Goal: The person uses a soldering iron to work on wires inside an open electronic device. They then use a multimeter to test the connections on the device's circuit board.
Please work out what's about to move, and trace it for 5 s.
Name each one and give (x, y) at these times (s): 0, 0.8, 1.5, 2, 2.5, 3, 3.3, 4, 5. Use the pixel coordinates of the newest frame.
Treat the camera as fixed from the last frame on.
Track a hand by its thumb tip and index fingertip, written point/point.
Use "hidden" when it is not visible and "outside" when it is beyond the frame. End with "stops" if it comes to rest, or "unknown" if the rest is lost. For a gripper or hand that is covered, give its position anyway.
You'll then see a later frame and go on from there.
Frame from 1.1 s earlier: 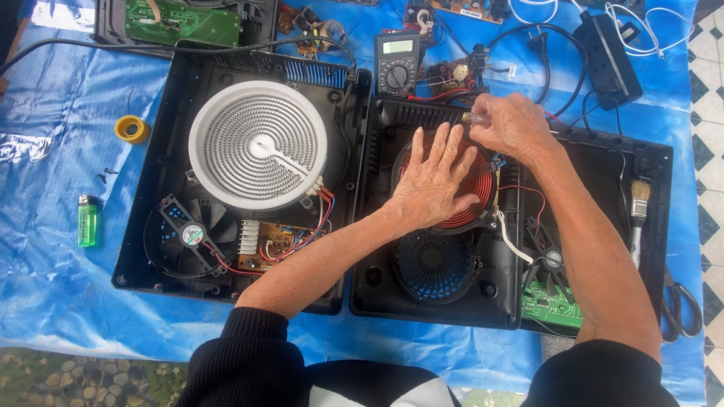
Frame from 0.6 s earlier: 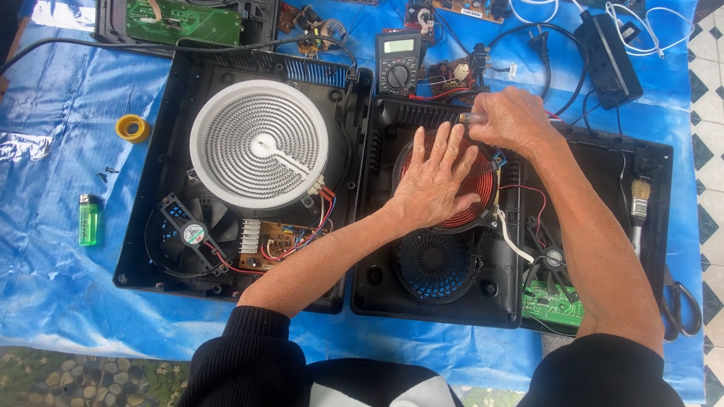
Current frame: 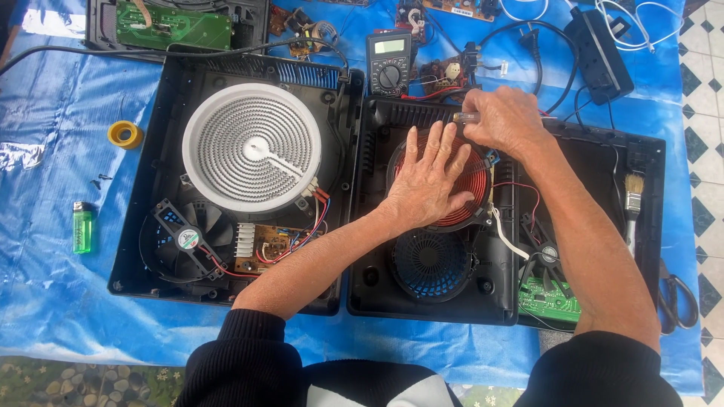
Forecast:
screwdriver with clear handle and brass cap: (466, 119) (467, 117) (481, 111) (481, 113) (457, 109) (502, 115) (561, 147) (529, 129) (668, 246)
left hand: (474, 200)/(466, 150) (474, 199)/(466, 150) (472, 198)/(465, 150) (473, 198)/(466, 148) (468, 194)/(463, 157) (439, 160)/(444, 118) (378, 145)/(389, 120) (422, 133)/(420, 147) (460, 138)/(456, 123)
right hand: (461, 126)/(471, 116) (463, 118)/(474, 118) (471, 120)/(481, 110) (469, 116)/(479, 114) (456, 111)/(455, 114) (496, 126)/(504, 127) (543, 154)/(555, 169) (510, 128)/(508, 130) (670, 234)/(664, 232)

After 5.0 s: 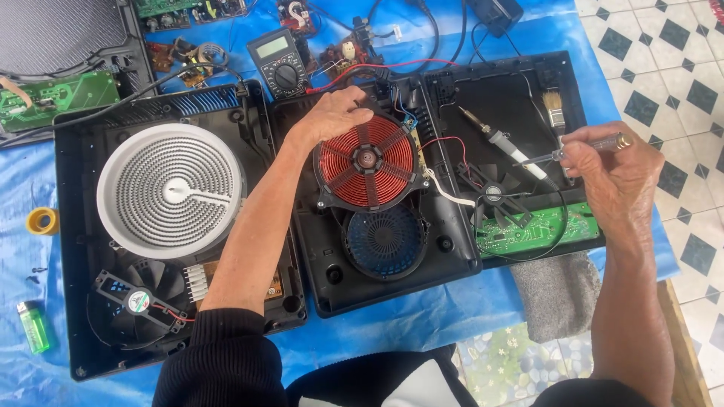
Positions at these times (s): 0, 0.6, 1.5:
screwdriver with clear handle and brass cap: (572, 151) (595, 160) (479, 262)
left hand: (370, 113)/(365, 99) (372, 117)/(366, 100) (304, 162)/(300, 142)
right hand: (569, 140)/(566, 139) (589, 145)/(583, 153) (463, 260)/(479, 258)

